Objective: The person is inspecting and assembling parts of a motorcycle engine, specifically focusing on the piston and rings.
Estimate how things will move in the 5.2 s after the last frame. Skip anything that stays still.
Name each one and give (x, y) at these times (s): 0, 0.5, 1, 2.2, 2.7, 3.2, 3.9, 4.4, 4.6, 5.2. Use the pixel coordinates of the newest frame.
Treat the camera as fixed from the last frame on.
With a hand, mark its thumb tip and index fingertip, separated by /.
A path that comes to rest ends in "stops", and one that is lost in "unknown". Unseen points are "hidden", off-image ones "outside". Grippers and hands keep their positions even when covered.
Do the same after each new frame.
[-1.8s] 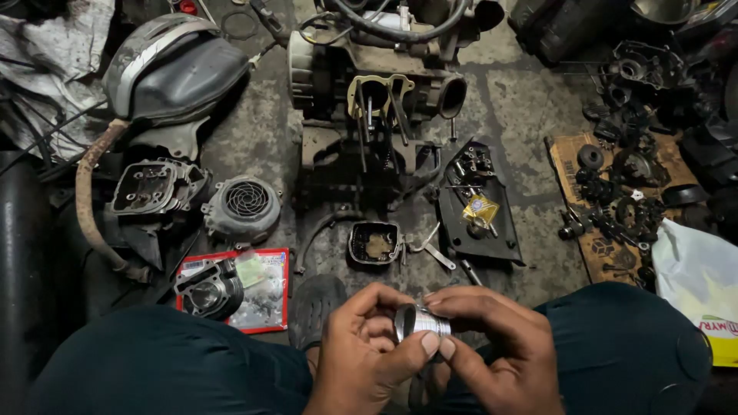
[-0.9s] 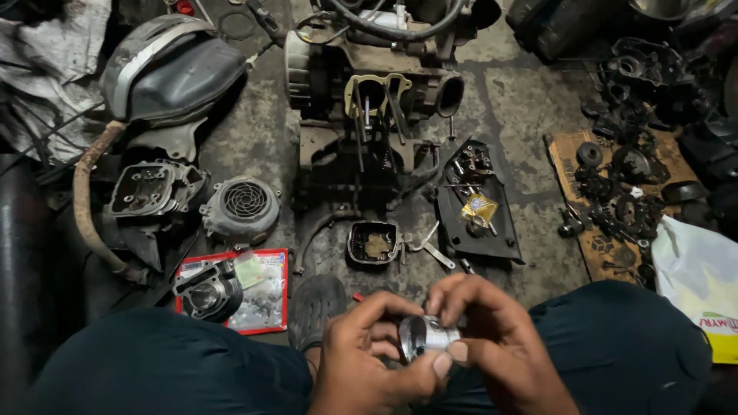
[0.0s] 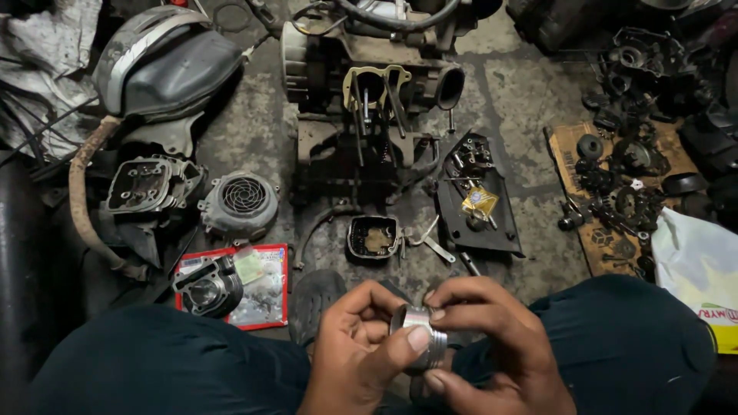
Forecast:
left hand: (411, 333)/(405, 316) (414, 331)/(403, 310) (423, 331)/(409, 312) (416, 334)/(410, 304) (420, 348)/(418, 309) (423, 365)/(423, 308) (418, 383)/(413, 305) (416, 378)/(413, 303) (410, 379)/(414, 306) (416, 374)/(413, 303)
right hand: (433, 376)/(437, 319) (433, 368)/(437, 320) (456, 336)/(445, 302) (438, 367)/(442, 312) (433, 377)/(446, 320) (441, 376)/(451, 320) (443, 380)/(441, 312) (437, 380)/(435, 314) (435, 383)/(435, 319) (442, 362)/(437, 314)

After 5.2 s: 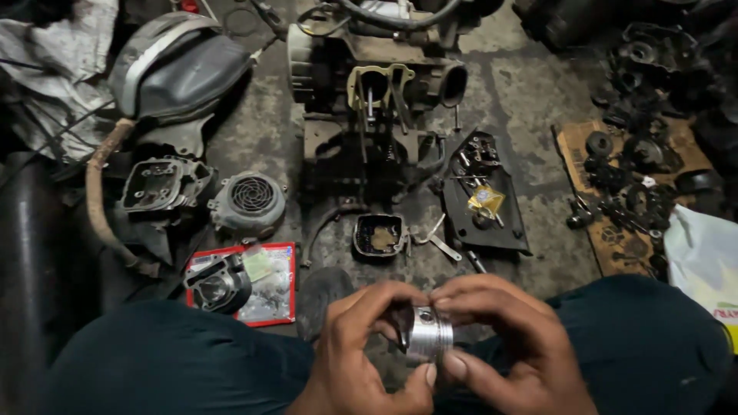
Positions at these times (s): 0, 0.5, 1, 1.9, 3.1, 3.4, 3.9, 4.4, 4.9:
silver piston with rings: (428, 334) (426, 336) (432, 336) (442, 337) (433, 335) (436, 341) (443, 350) (447, 358) (447, 361)
left hand: (424, 368)/(421, 298) (429, 368)/(424, 303) (434, 366)/(425, 302) (439, 358)/(431, 302) (444, 364)/(432, 299) (448, 369)/(435, 310) (455, 381)/(442, 317) (468, 395)/(452, 327) (466, 398)/(452, 329)
right hand: (450, 357)/(446, 310) (447, 345)/(443, 322) (445, 368)/(444, 307) (449, 372)/(459, 312) (459, 348)/(452, 312) (464, 349)/(456, 320) (470, 355)/(471, 334) (480, 358)/(480, 341) (485, 373)/(486, 353)

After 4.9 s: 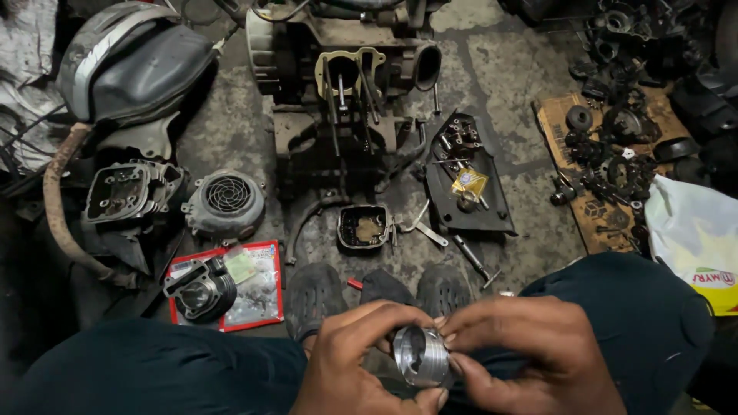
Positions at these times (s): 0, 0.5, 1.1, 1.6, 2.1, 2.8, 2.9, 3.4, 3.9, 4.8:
silver piston with rings: (422, 356) (424, 361) (428, 348) (430, 350) (439, 364) (440, 369) (434, 365) (425, 346) (425, 344) (432, 339)
left hand: (443, 393)/(427, 322) (441, 394)/(427, 326) (425, 390)/(423, 315) (415, 385)/(423, 314) (426, 397)/(437, 316) (422, 402)/(431, 320) (417, 403)/(419, 319) (420, 371)/(410, 318) (419, 362)/(408, 320) (424, 355)/(404, 337)
right hand: (460, 366)/(461, 346) (459, 372)/(469, 350) (454, 396)/(444, 322) (448, 397)/(456, 318) (487, 395)/(478, 340) (490, 392)/(482, 333) (466, 393)/(467, 323) (434, 390)/(437, 315) (435, 387)/(436, 307) (448, 368)/(439, 296)

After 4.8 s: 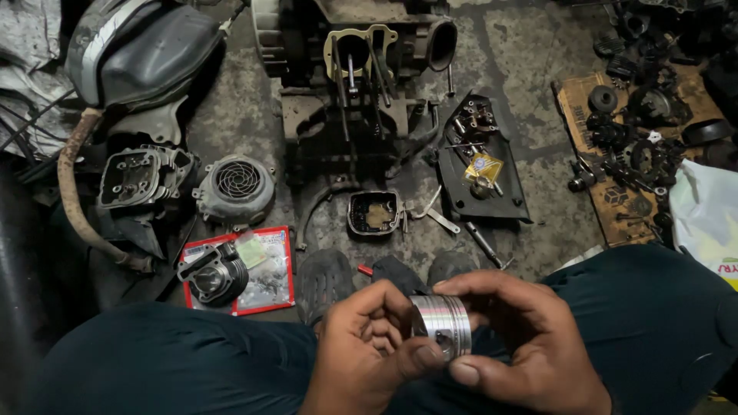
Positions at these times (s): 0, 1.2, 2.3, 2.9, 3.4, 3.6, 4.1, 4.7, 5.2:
silver piston with rings: (442, 331) (433, 347) (421, 342) (421, 339) (421, 343) (420, 344) (420, 349) (421, 355) (420, 362)
left hand: (434, 348)/(413, 327) (426, 389)/(427, 305) (406, 360)/(400, 329) (403, 367)/(401, 326) (401, 368)/(403, 329) (403, 368)/(404, 329) (399, 369)/(403, 328) (396, 363)/(402, 332) (392, 362)/(399, 335)
right hand: (458, 361)/(450, 287) (450, 388)/(449, 314) (430, 375)/(427, 308) (436, 375)/(438, 297) (432, 379)/(432, 302) (431, 380)/(432, 306) (429, 384)/(432, 313) (430, 393)/(441, 325) (431, 397)/(447, 344)

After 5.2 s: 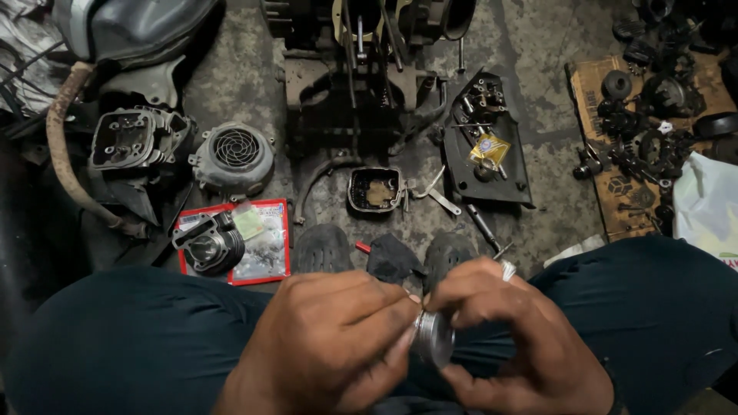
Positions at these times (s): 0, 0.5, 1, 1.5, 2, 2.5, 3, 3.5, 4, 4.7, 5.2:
silver piston with rings: (432, 338) (437, 324) (451, 322) (461, 330) (466, 339) (470, 344) (469, 337) (464, 332) (461, 329) (403, 275) (406, 264)
left hand: (403, 337)/(413, 310) (436, 367)/(432, 282) (448, 374)/(441, 280) (446, 361)/(442, 292) (422, 341)/(446, 308) (430, 343)/(451, 314) (438, 357)/(441, 303) (450, 372)/(437, 290) (449, 369)/(434, 290) (373, 239)/(410, 248) (379, 231)/(415, 232)
right hand: (441, 373)/(462, 321) (456, 364)/(504, 312) (462, 356)/(491, 278) (474, 352)/(518, 290) (514, 355)/(529, 309) (536, 344)/(539, 320) (530, 337)/(536, 308) (517, 346)/(530, 308) (507, 351)/(521, 309) (448, 323)/(448, 249) (437, 314)/(447, 238)

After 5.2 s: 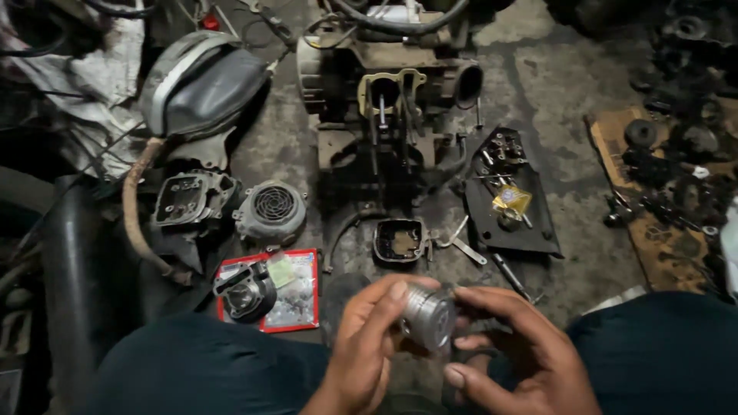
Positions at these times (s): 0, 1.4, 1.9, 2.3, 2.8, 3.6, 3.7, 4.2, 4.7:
silver piston with rings: (426, 318) (459, 349) (469, 357) (467, 357) (477, 360) stops
left hand: (399, 286)/(433, 288) (452, 358)/(444, 309) (465, 376)/(451, 321) (461, 370)/(449, 315) (470, 391)/(460, 335) (478, 395)/(461, 312) stops
right hand: (456, 370)/(464, 294) (463, 390)/(475, 317) (472, 394)/(480, 321) (476, 394)/(482, 323) (482, 396)/(493, 324) (486, 389)/(514, 329) (488, 391)/(515, 331) (510, 392)/(520, 339) (489, 395)/(517, 336)

